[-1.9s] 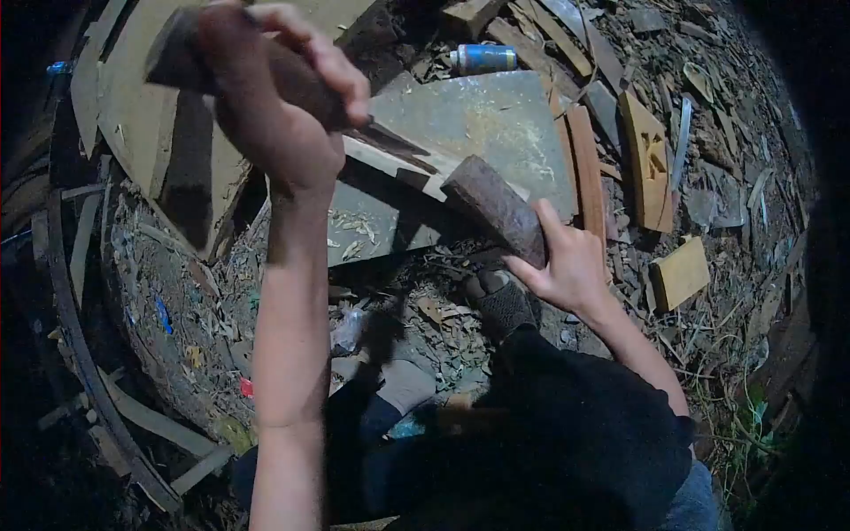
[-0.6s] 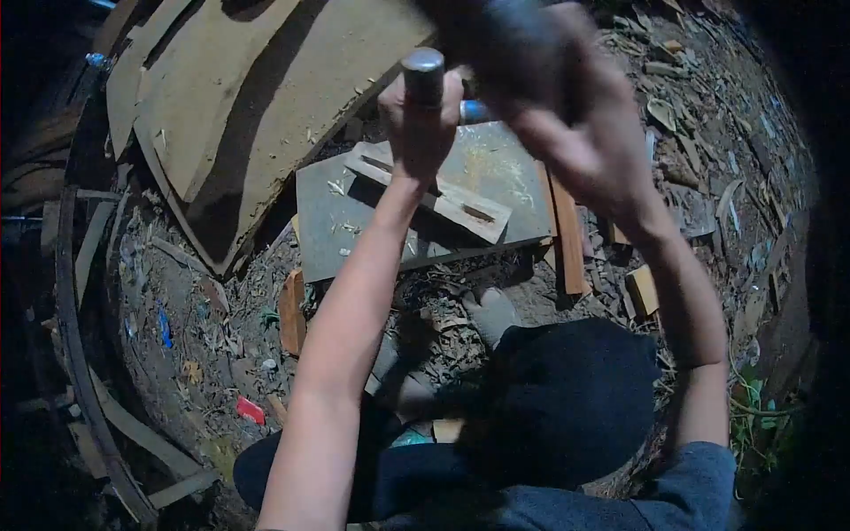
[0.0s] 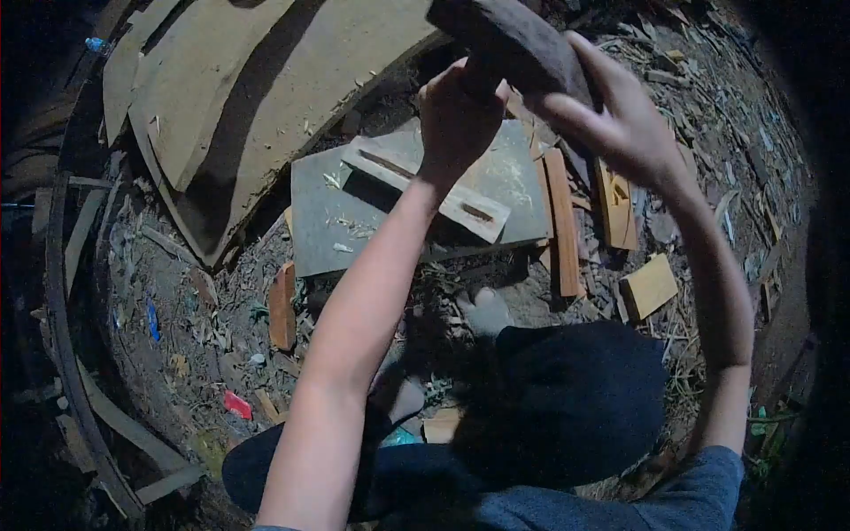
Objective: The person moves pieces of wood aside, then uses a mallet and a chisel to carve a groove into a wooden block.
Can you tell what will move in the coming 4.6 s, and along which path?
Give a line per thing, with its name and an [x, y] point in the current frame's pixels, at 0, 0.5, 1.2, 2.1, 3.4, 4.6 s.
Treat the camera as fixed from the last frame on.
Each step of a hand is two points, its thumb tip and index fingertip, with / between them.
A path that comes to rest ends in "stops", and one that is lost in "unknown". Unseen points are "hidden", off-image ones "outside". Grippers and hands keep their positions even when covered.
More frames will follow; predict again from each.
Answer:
wooden-handled chisel: [478, 82] [395, 106] [351, 168] [397, 118] [349, 193] [361, 135]
dark wooden mallet: [531, 56] [497, 223] [497, 224] [497, 227] [458, 125] [492, 222]
left hand: [498, 81]/[488, 76] [418, 63]/[396, 88] [284, 145]/[288, 144] [418, 94]/[409, 101] [347, 157]/[350, 164] [372, 89]/[376, 111]
right hand: [544, 101]/[547, 55] [499, 252]/[522, 217] [501, 256]/[521, 218] [502, 261]/[520, 220] [475, 197]/[486, 119] [499, 254]/[517, 211]

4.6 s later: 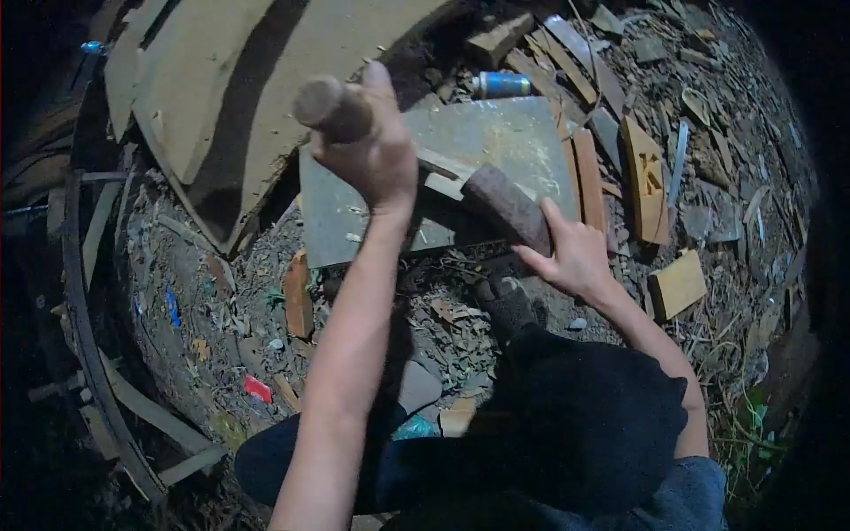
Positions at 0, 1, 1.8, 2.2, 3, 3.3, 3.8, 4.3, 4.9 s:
wooden-handled chisel: [359, 126] hidden [275, 181] [249, 207] [267, 180] [251, 194] [244, 199] [264, 186] [276, 203]
dark wooden mallet: [515, 214] [335, 178] [514, 172] [455, 156] [404, 167] [406, 156] [411, 157] [413, 156] [271, 123]
pale grooved wooden block: [438, 175] [438, 175] [382, 189] [341, 212] [365, 202] [369, 190] stops
left hand: [368, 72]/[375, 97] [359, 156]/[350, 152] [263, 138]/[268, 158] [242, 166]/[253, 183] [269, 154]/[284, 166] [248, 156]/[259, 174] [200, 171]/[214, 187] [257, 143]/[271, 159] [280, 166]/[286, 176]
right hand: [522, 251]/[543, 202] [413, 231]/[391, 120] [523, 211]/[536, 169] [468, 196]/[491, 154] [395, 199]/[426, 180] [398, 184]/[430, 172] [405, 172]/[421, 182] [406, 171]/[422, 180] [289, 190]/[312, 127]

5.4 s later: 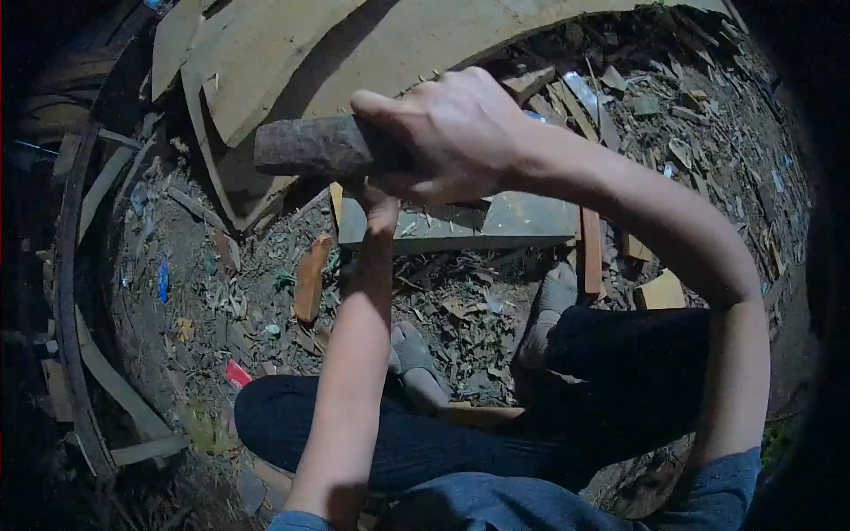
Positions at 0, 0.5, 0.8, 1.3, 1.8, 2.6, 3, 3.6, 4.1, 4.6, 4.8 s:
wooden-handled chisel: [342, 163] [333, 167] [320, 169] [330, 132] [336, 116] [348, 135] [348, 130] [348, 123] [317, 126] [336, 103] [341, 104]
dark wooden mallet: [345, 146] [448, 142] [458, 156] [459, 156] [457, 155] [321, 57] [355, 125] [452, 171] [456, 187] stops
pale grooved wooden block: [441, 208] [413, 172] [412, 169] [412, 169] [412, 169] [412, 169] [416, 170] [419, 171] [408, 165] stops
left hand: [392, 145]/[378, 141] [329, 133]/[329, 147] [268, 144]/[282, 159] [298, 91]/[304, 109] [342, 80]/[345, 101] [359, 101]/[351, 116] [371, 137]/[355, 132] [361, 103]/[359, 114] [295, 94]/[299, 110] [349, 77]/[342, 92] [358, 82]/[354, 97]
right hand: [376, 177]/[374, 113] [446, 164]/[463, 145] [460, 177]/[482, 160] [460, 179]/[480, 159] [458, 178]/[478, 156] [364, 119]/[370, 35] [406, 159]/[389, 89] [462, 187]/[474, 156] [480, 213]/[476, 170] stops

